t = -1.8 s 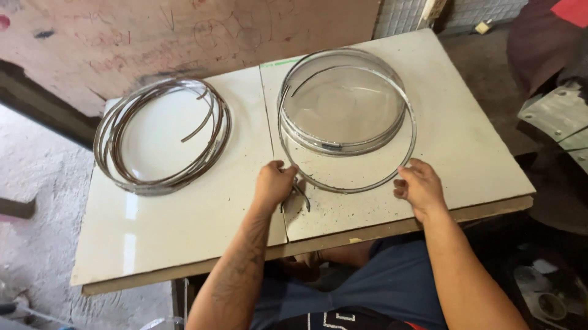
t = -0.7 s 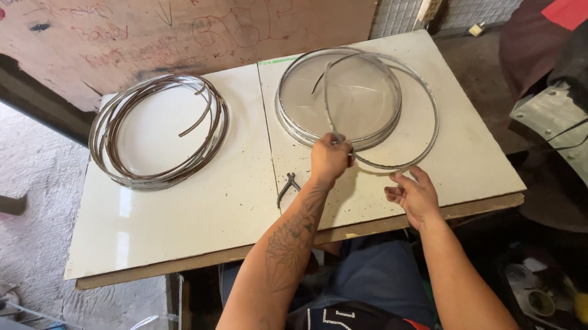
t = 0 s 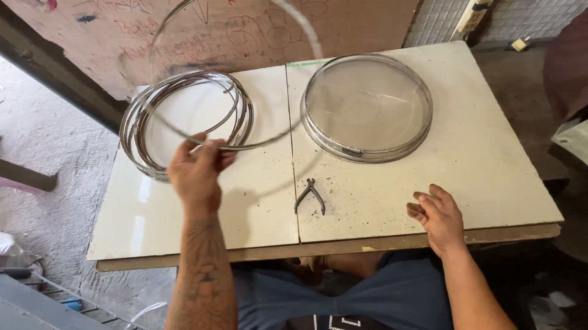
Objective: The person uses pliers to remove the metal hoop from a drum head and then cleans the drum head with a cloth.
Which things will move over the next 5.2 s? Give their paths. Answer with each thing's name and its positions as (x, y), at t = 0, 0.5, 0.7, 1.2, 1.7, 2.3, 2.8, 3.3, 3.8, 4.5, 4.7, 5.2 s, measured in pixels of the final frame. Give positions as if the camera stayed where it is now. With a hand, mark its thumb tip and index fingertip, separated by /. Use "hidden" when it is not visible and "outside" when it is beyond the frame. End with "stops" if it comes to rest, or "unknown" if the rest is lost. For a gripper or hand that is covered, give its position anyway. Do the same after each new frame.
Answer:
open metal hoop: (231, 66) (182, 115) (172, 108) (185, 119) (187, 119) hidden hidden hidden hidden hidden hidden hidden
small dark pliers: (311, 194) (311, 194) (311, 194) (311, 194) (311, 194) (311, 194) (311, 194) (311, 194) (311, 194) (311, 194) (311, 194) (317, 169)
left hand: (211, 142)/(204, 136) (156, 152)/(158, 157) (142, 141)/(143, 148) (161, 160)/(150, 159) (336, 137)/(327, 123) (358, 120)/(351, 95) (332, 152)/(322, 141) (282, 197)/(276, 191) (327, 172)/(315, 158) (334, 126)/(310, 130) (318, 152)/(312, 142) (299, 185)/(298, 182)
right hand: (422, 196)/(433, 188) (422, 198)/(430, 189) (420, 198)/(424, 190) (410, 192)/(412, 183) (419, 117)/(376, 100) (430, 93)/(380, 77) (389, 142)/(398, 128) (564, 127)/(577, 115) outside (583, 111)/outside (534, 166)/(549, 152) (397, 146)/(397, 156)

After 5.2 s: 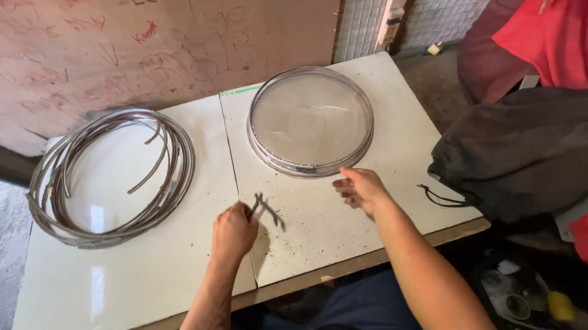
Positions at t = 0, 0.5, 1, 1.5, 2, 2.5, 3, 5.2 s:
clear drum head: (311, 119) (311, 119) (311, 119) (311, 119) (311, 121) (302, 117) (300, 116) (297, 126)
small dark pliers: (263, 208) (287, 151) (284, 148) (261, 156) (241, 163) stops
black cloth: (510, 151) (536, 142) (514, 122) (342, 153) (193, 246) (187, 238) (186, 233) hidden
left hand: (251, 223)/(249, 219) (277, 155)/(267, 147) (322, 162)/(312, 148) (327, 162)/(320, 140) (196, 238)/(159, 209) (238, 249)/(191, 222) (221, 247)/(195, 218) unknown
right hand: (341, 167)/(343, 175) (527, 140)/(567, 160) (477, 123)/(484, 138) (349, 121)/(343, 119) (347, 152)/(348, 157) (334, 141)/(334, 149) (331, 143)/(334, 146) (327, 156)/(330, 154)

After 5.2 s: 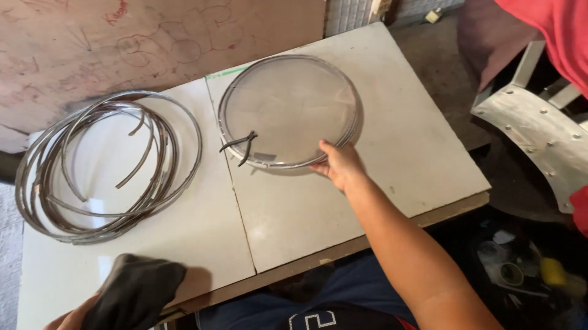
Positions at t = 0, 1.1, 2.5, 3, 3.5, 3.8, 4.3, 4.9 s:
clear drum head: (288, 111) (267, 120) (267, 120) (267, 120) (267, 120) (267, 120) (267, 120) (263, 112)
clear drum head with dark label: (290, 113) (269, 121) (269, 121) (269, 121) (269, 121) (269, 121) (270, 123) (265, 114)
black cloth: hidden (406, 134) (429, 88) (451, 113) stops
right hand: (320, 141)/(323, 139) (377, 164)/(403, 122) (416, 103)/(442, 86) (449, 131)/(479, 120) (440, 133)/(448, 139) (374, 135)/(397, 121) (308, 131)/(318, 131) (309, 121)/(317, 119)

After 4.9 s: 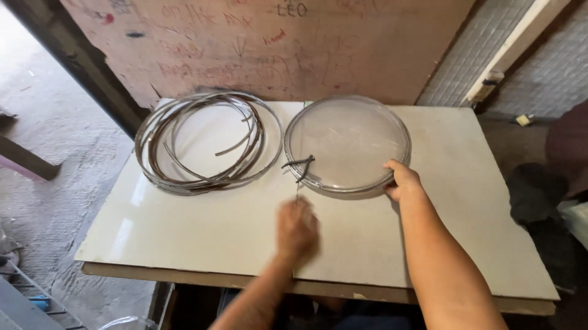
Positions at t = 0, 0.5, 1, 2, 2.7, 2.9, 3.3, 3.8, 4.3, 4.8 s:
open metal hoop: (221, 139) (210, 129) (198, 136) (202, 138) (193, 136) (196, 138) hidden hidden hidden hidden
clear drum head: (347, 144) (371, 173) (372, 181) stops
clear drum head with dark label: (347, 147) (371, 176) (373, 184) stops
left hand: (310, 214)/(312, 206) (235, 174)/(234, 160) (203, 177)/(207, 171) (222, 188)/(218, 185) (201, 177)/(199, 176) (185, 183)/(186, 179) (236, 159)/(236, 158) (264, 134)/(261, 134) (260, 129)/(259, 131) (256, 127)/(258, 125)
right hand: (385, 166)/(391, 168) (413, 198)/(417, 202) (419, 208)/(431, 209) stops

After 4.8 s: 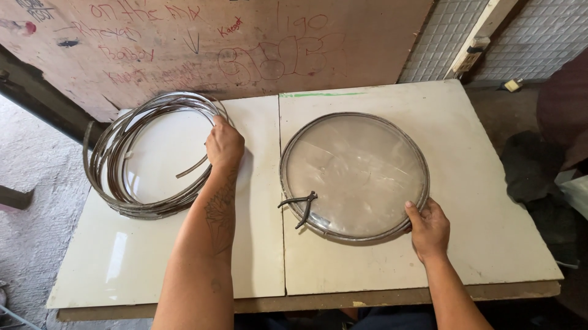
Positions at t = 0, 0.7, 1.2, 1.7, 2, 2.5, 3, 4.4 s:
clear drum head: (355, 176) (356, 175) (357, 175) (358, 175) (358, 175) (361, 185) (371, 200) (374, 205)
clear drum head with dark label: (355, 179) (356, 179) (358, 181) (359, 184) (359, 185) (364, 196) (373, 210) (379, 208)
small dark pliers: (302, 204) (302, 204) (302, 204) (302, 204) (302, 204) (302, 204) (334, 239) (251, 245)
left hand: (224, 132)/(226, 130) (224, 123)/(222, 123) (236, 159)/(235, 154) (154, 236)/(150, 236) outside (222, 296)/(216, 285) (345, 269)/(321, 237) (313, 236)/(303, 226)
right hand: (411, 202)/(423, 195) (411, 201)/(422, 195) (409, 200)/(422, 195) (409, 201)/(422, 196) (408, 203)/(414, 200) (418, 210)/(420, 202) (442, 216)/(457, 213) (444, 221)/(453, 218)

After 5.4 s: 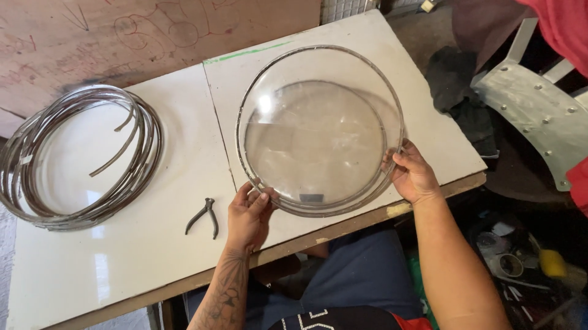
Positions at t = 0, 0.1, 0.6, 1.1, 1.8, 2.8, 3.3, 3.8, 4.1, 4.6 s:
clear drum head: (320, 126) (321, 127) (321, 146) (321, 146) (319, 141) (315, 140) (321, 146) stops
left hand: (266, 194)/(260, 180) (264, 193)/(261, 181) (269, 196)/(267, 185) (269, 199)/(267, 185) (270, 196)/(253, 172) (269, 196)/(252, 173) (266, 194)/(268, 186) stops

